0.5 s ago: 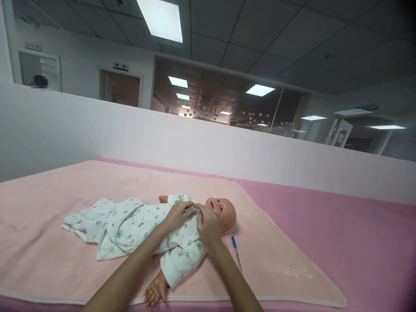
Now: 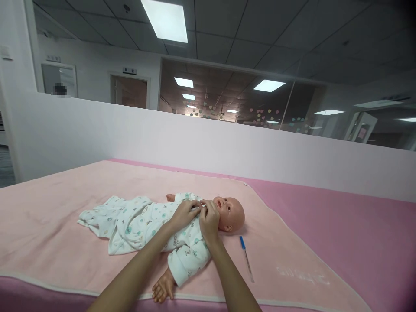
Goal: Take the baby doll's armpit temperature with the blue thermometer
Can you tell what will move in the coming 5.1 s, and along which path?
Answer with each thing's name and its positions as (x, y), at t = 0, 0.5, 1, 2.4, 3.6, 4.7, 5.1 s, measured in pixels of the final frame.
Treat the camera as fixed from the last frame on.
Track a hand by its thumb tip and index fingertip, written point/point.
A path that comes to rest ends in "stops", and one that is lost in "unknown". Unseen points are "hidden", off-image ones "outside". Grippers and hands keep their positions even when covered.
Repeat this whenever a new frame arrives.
left hand: (201, 208)/(204, 210) (194, 195)/(199, 197) (187, 212)/(191, 208) (188, 211)/(189, 209) (167, 216)/(170, 217) (181, 203)/(183, 204) (199, 217)/(201, 210)
right hand: (206, 208)/(200, 204) (203, 209)/(196, 205) (193, 212)/(190, 211) (194, 211)/(192, 212) (194, 211)/(192, 212) (226, 218)/(223, 213) (251, 269)/(254, 269)

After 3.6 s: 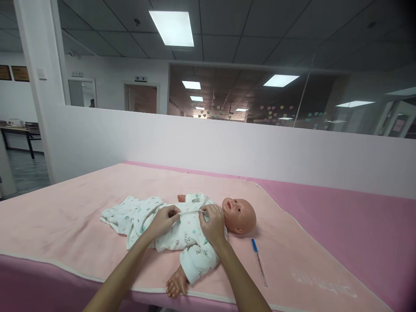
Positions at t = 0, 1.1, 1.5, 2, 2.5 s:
blue-capped thermometer: (259, 262) (259, 262) (259, 262) (234, 216) hidden
left hand: (177, 217)/(180, 218) (190, 204)/(192, 206) (208, 218)/(210, 212) (196, 195)/(199, 199) (199, 195)/(201, 208)
right hand: (204, 212)/(202, 214) (235, 220)/(231, 215) (263, 274)/(267, 275) (244, 225)/(242, 223) (210, 205)/(206, 209)

